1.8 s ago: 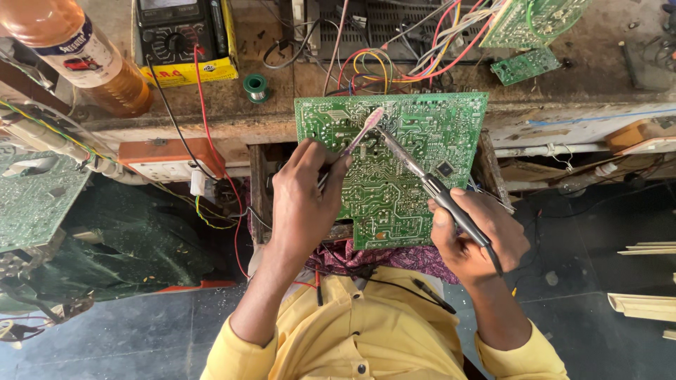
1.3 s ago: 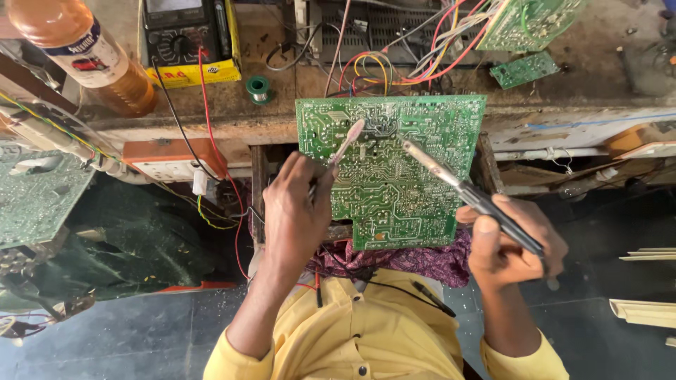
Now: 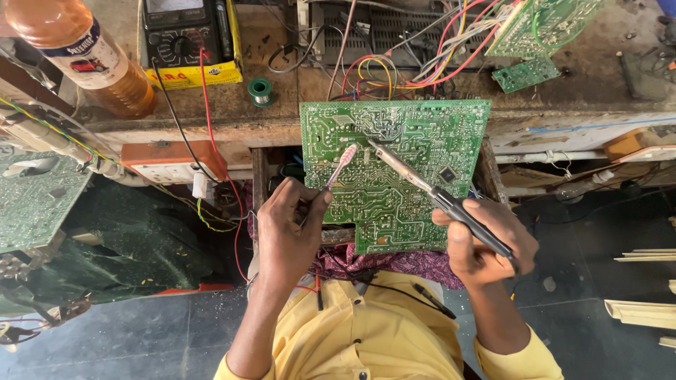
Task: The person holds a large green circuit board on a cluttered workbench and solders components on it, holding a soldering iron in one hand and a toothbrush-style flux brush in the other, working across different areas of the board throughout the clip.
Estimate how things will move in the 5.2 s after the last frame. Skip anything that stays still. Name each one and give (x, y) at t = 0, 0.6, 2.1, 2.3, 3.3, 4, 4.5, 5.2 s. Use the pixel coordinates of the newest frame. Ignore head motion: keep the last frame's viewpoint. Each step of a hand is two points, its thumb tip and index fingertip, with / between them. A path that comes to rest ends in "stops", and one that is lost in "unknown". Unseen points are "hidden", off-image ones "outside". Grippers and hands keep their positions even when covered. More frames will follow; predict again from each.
pink and purple toothbrush: (330, 184) (328, 182) (239, 190) (241, 192) (242, 191) (241, 192) (244, 191) (247, 190)
black-handled soldering iron: (440, 197) (442, 190) (417, 122) (412, 121) (415, 125) (409, 133) (392, 146) (360, 188)
left hand: (326, 194)/(314, 202) (324, 192)/(313, 200) (247, 205)/(237, 199) (248, 207)/(237, 200) (249, 207)/(238, 198) (250, 208)/(237, 199) stops
right hand: (455, 218)/(478, 201) (451, 208)/(471, 193) (461, 103)/(457, 112) (454, 101)/(450, 113) (457, 106)/(455, 112) (449, 122)/(451, 126) (414, 152)/(434, 139) (368, 213)/(395, 196)

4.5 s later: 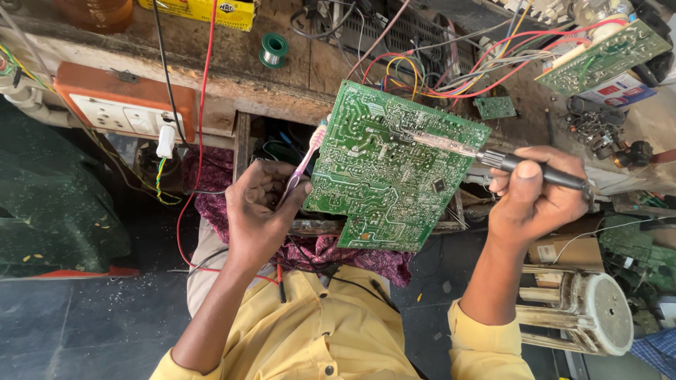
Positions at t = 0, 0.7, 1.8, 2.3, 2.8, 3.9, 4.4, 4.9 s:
pink and purple toothbrush: (301, 168) (305, 167) (322, 172) (323, 173) (334, 172) (349, 173) (338, 172) (332, 169)
black-handled soldering iron: (490, 157) (460, 189) (479, 200) (481, 203) (493, 207) (529, 194) (530, 171) (527, 155)
left hand: (306, 186)/(294, 176) (311, 187)/(298, 176) (330, 190)/(317, 175) (332, 190)/(319, 177) (343, 191)/(330, 179) (359, 188)/(347, 184) (339, 182)/(333, 180) (331, 180)/(325, 176)
right hand: (532, 168)/(525, 159) (472, 213)/(495, 201) (484, 222)/(506, 211) (489, 227)/(509, 213) (500, 227)/(514, 214) (563, 211)/(549, 204) (576, 183)/(555, 182) (576, 160)/(553, 166)

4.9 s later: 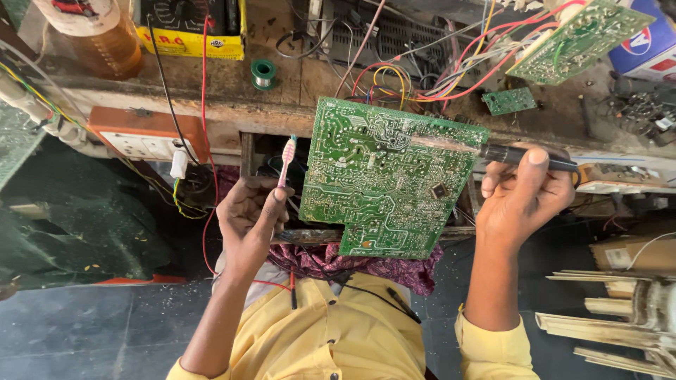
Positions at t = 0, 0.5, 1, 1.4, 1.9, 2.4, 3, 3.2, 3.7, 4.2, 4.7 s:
pink and purple toothbrush: (282, 180) (274, 179) (275, 181) (292, 169) (340, 130) (344, 150) (286, 158) (293, 169) (298, 170) (275, 168) (274, 172)
black-handled soldering iron: (487, 151) (467, 144) (466, 147) (468, 139) (471, 141) (566, 160) (573, 187) (549, 182) (567, 161) (479, 120) (473, 118)
left hand: (280, 191)/(278, 187) (270, 193)/(268, 187) (272, 194)/(270, 188) (285, 180)/(279, 172) (333, 140)/(325, 138) (336, 158)/(327, 158) (287, 163)/(279, 165) (293, 175)/(287, 179) (307, 181)/(297, 174) (286, 190)/(277, 172) (284, 193)/(275, 173)
right hand: (539, 152)/(520, 160) (519, 142)/(504, 147) (517, 145)/(505, 148) (521, 135)/(509, 140) (522, 138)/(509, 143) (635, 178)/(609, 180) (607, 195)/(582, 193) (583, 188)/(565, 184) (630, 168)/(597, 164) (537, 103)/(522, 111) (528, 98)/(516, 107)

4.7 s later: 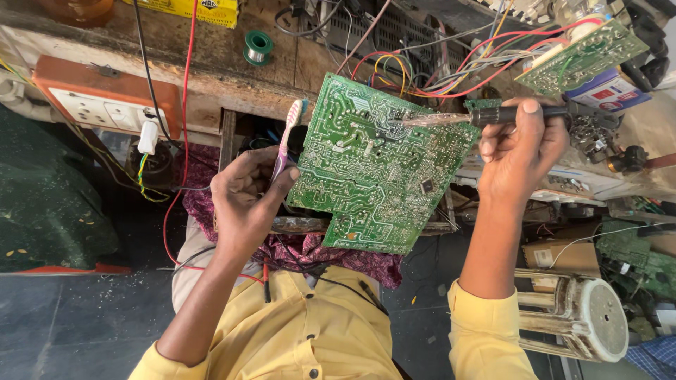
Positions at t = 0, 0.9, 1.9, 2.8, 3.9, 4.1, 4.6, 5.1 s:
pink and purple toothbrush: (283, 151) (284, 150) (371, 127) (303, 144) (299, 151) stops
left hand: (293, 174)/(283, 153) (293, 171)/(285, 152) (365, 129)/(354, 132) (297, 151)/(290, 158) (293, 160)/(285, 166) stops
right hand: (534, 102)/(519, 110) (540, 94)/(527, 102) (544, 103)/(543, 103) (536, 104)/(527, 110) (536, 97)/(518, 104) (547, 97)/(529, 103) (541, 93)/(525, 102) (538, 95)/(522, 103)

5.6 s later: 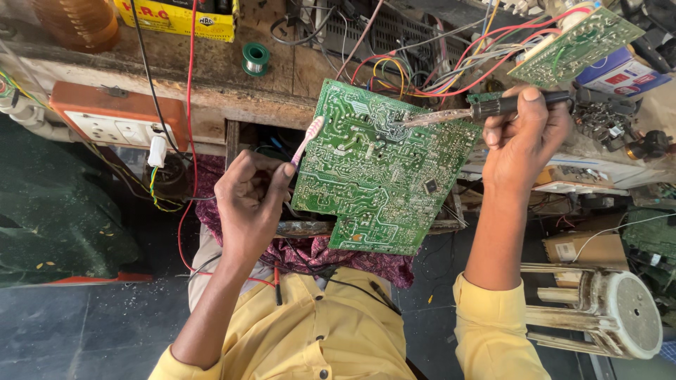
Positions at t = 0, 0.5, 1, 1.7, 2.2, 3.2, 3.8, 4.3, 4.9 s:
pink and purple toothbrush: (297, 157) (367, 127) (369, 155) (315, 163) (320, 166) (297, 163) (310, 159) (378, 129) (374, 155)
black-handled soldering iron: (480, 110) (479, 109) (527, 116) (552, 174) (552, 178) (485, 124) (486, 120) (490, 120) (517, 132)
left hand: (291, 166)/(286, 172) (358, 136)/(348, 134) (358, 158)/(349, 157) (310, 168)/(304, 171) (313, 172)/(309, 175) (290, 172)/(285, 176) (302, 167)/(296, 170) (367, 133)/(361, 133) (360, 161)/(353, 158)
right hand: (535, 90)/(520, 99) (533, 91)/(518, 98) (590, 106)/(561, 113) (586, 183)/(565, 176) (586, 187)/(563, 183) (539, 114)/(525, 123) (542, 110)/(535, 115) (550, 112)/(539, 119) (578, 127)/(554, 132)

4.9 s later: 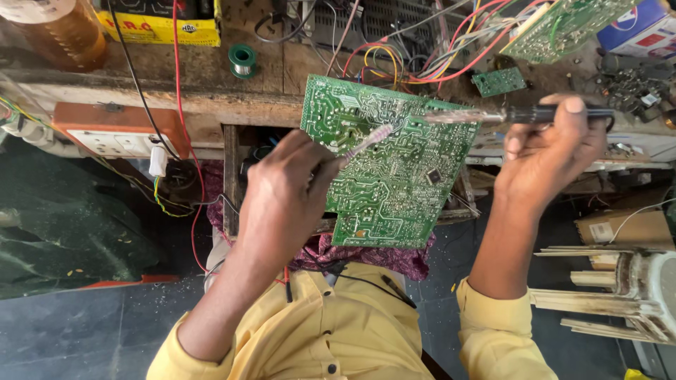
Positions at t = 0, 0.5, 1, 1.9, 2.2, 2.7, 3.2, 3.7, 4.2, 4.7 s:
pink and purple toothbrush: (349, 155) (340, 136) (343, 133) (348, 144) (322, 161) (289, 171) (300, 165) (294, 166) (287, 169) (284, 171)
black-handled soldering iron: (512, 115) (478, 108) (479, 104) (548, 113) (522, 140) (566, 165) (601, 134) (562, 63) (519, 149) (464, 170)
left hand: (335, 162)/(327, 160) (330, 143)/(320, 143) (333, 142)/(326, 139) (339, 151)/(331, 152) (310, 170)/(300, 169) (293, 178)/(294, 181) (304, 175)/(306, 173) (293, 176)/(298, 177) (290, 180)/(293, 175) (285, 183)/(288, 180)
right hand: (579, 105)/(554, 112) (536, 92)/(521, 99) (536, 88)/(522, 100) (622, 108)/(590, 113) (598, 143)/(582, 141) (601, 173)/(577, 168) (643, 139)/(615, 143) (600, 37)/(584, 55) (572, 159)/(557, 159) (500, 181)/(487, 177)

